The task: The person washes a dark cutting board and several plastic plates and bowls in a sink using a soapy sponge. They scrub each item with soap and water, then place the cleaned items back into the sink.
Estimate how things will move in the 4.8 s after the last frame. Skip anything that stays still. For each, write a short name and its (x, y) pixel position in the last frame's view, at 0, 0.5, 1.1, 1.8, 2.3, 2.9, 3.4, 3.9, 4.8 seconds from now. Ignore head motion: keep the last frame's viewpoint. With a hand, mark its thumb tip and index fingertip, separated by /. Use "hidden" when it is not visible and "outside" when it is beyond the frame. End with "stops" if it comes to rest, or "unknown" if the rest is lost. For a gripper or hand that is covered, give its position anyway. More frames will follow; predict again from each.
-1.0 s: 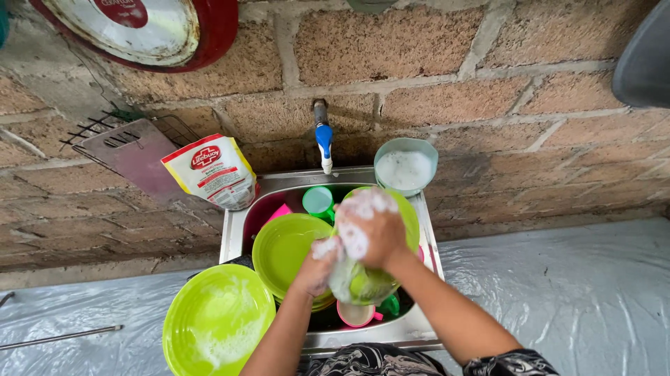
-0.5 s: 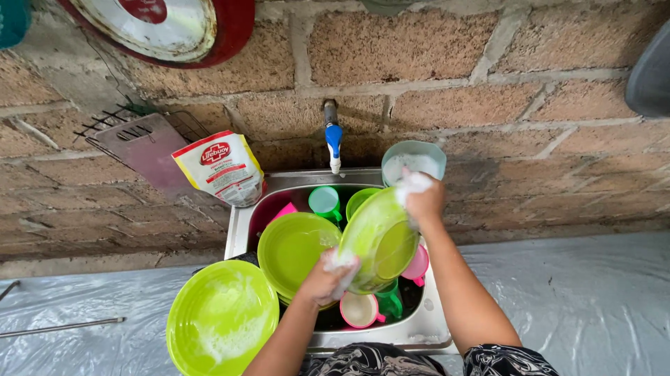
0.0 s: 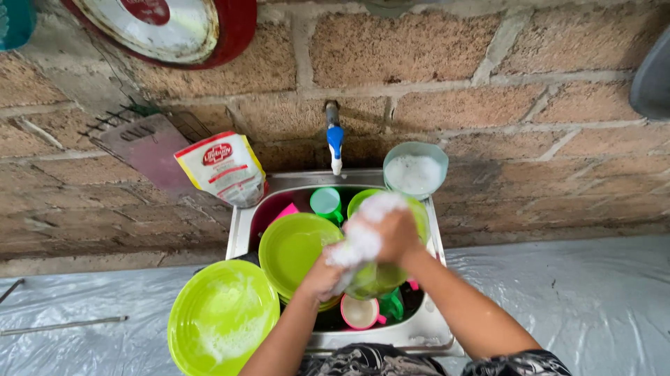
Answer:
lime green plastic plate: (384, 247) (388, 244) (376, 240) (373, 240) (379, 230) (365, 237) (369, 229) (349, 225) (352, 243)
soapy sponge: (368, 222) (368, 222) (392, 198) (368, 215) (412, 174) (367, 212) (347, 227) (392, 224) (414, 221)
left hand: (365, 262)/(367, 246) (368, 261)/(370, 244) (365, 261)/(364, 245) (356, 260)/(355, 245) (370, 266)/(372, 249) (364, 267)/(362, 244) (344, 261)/(347, 237) (336, 255)/(338, 233) (345, 306)/(380, 279)
right hand: (359, 237)/(353, 222) (346, 247)/(331, 228) (384, 193)/(382, 181) (351, 225)/(349, 207) (399, 164)/(403, 165) (358, 216)/(355, 195) (319, 255)/(305, 235) (391, 215)/(396, 202) (388, 218)/(392, 211)

